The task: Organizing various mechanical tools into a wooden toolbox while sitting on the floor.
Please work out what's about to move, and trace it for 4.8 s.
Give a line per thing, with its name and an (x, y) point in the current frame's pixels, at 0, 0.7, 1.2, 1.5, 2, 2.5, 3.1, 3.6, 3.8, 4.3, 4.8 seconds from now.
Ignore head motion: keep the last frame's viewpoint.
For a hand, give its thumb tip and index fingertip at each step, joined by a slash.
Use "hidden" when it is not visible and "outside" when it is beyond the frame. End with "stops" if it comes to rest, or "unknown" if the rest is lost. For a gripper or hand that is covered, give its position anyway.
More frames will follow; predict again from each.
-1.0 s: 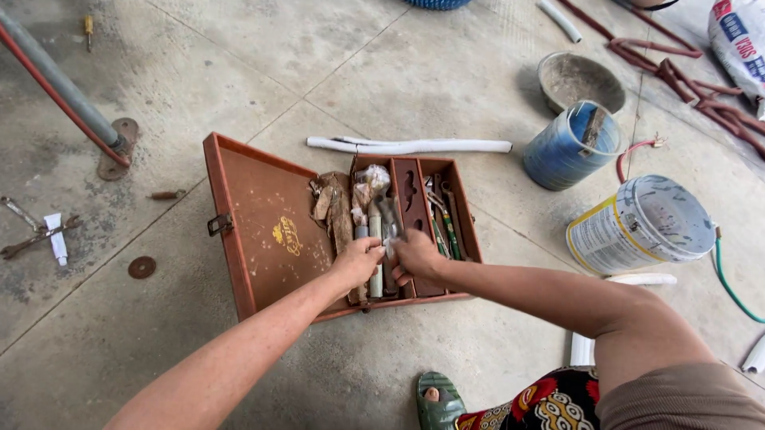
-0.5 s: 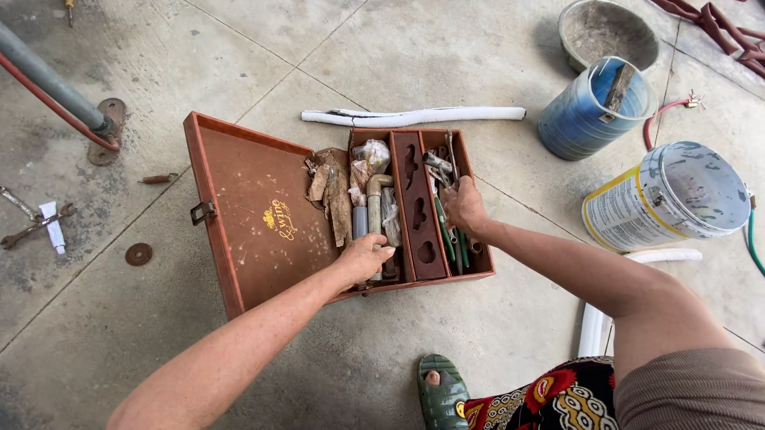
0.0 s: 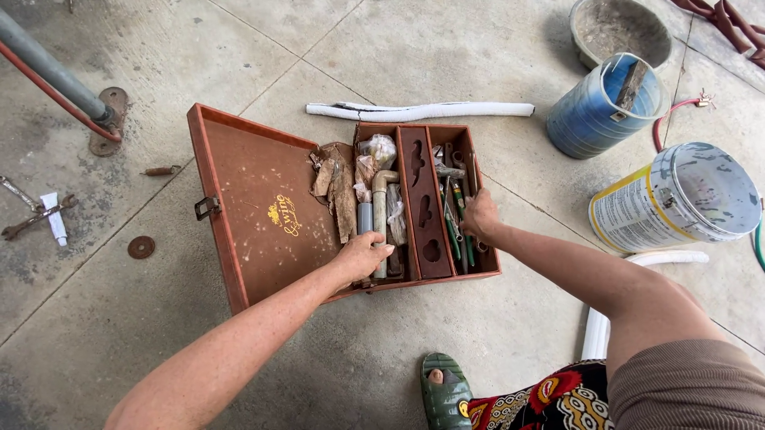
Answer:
small rusty spring: (160, 171) (160, 171) (160, 171) (160, 171) (160, 171) (160, 171) (160, 171) (160, 171) (160, 171) (160, 171) (185, 174)
left hand: (391, 248)/(381, 238) (388, 251)/(379, 241) (376, 252)/(370, 232) (336, 224)/(330, 211) (247, 231)/(216, 223) (226, 266)/(220, 267) (260, 269)/(242, 257) (198, 296)/(205, 281) (151, 279)/(162, 275) (214, 239)/(224, 227) (213, 239)/(217, 239)
right hand: (466, 196)/(477, 199) (452, 227)/(446, 207) (398, 211)/(396, 212) (309, 209)/(302, 202) (208, 222)/(189, 214) (219, 245)/(222, 245) (244, 229)/(234, 226) (236, 234)/(221, 230) (248, 246)/(241, 243) (228, 228)/(232, 225) (202, 173)/(187, 148)

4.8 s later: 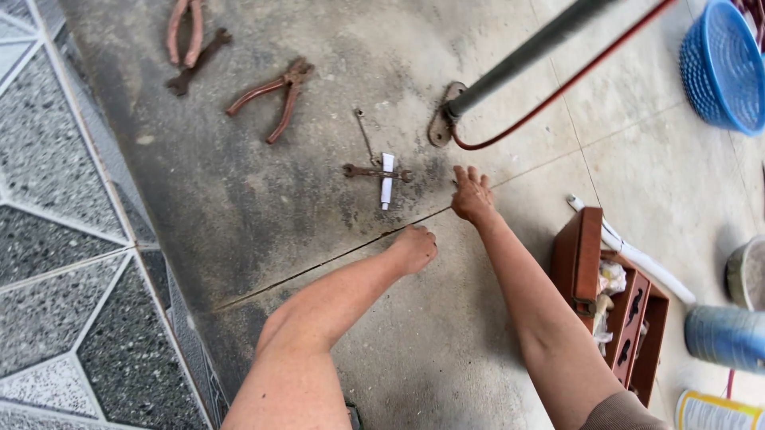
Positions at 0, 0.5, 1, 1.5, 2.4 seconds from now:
left hand: (425, 253)/(423, 252) (427, 256)/(432, 249) (422, 254)/(416, 257) (403, 246)/(402, 238) (615, 273)/(605, 264)
right hand: (454, 194)/(454, 164) (456, 210)/(460, 200) (439, 226)/(436, 218) (495, 297)/(478, 283) (616, 281)/(602, 278)

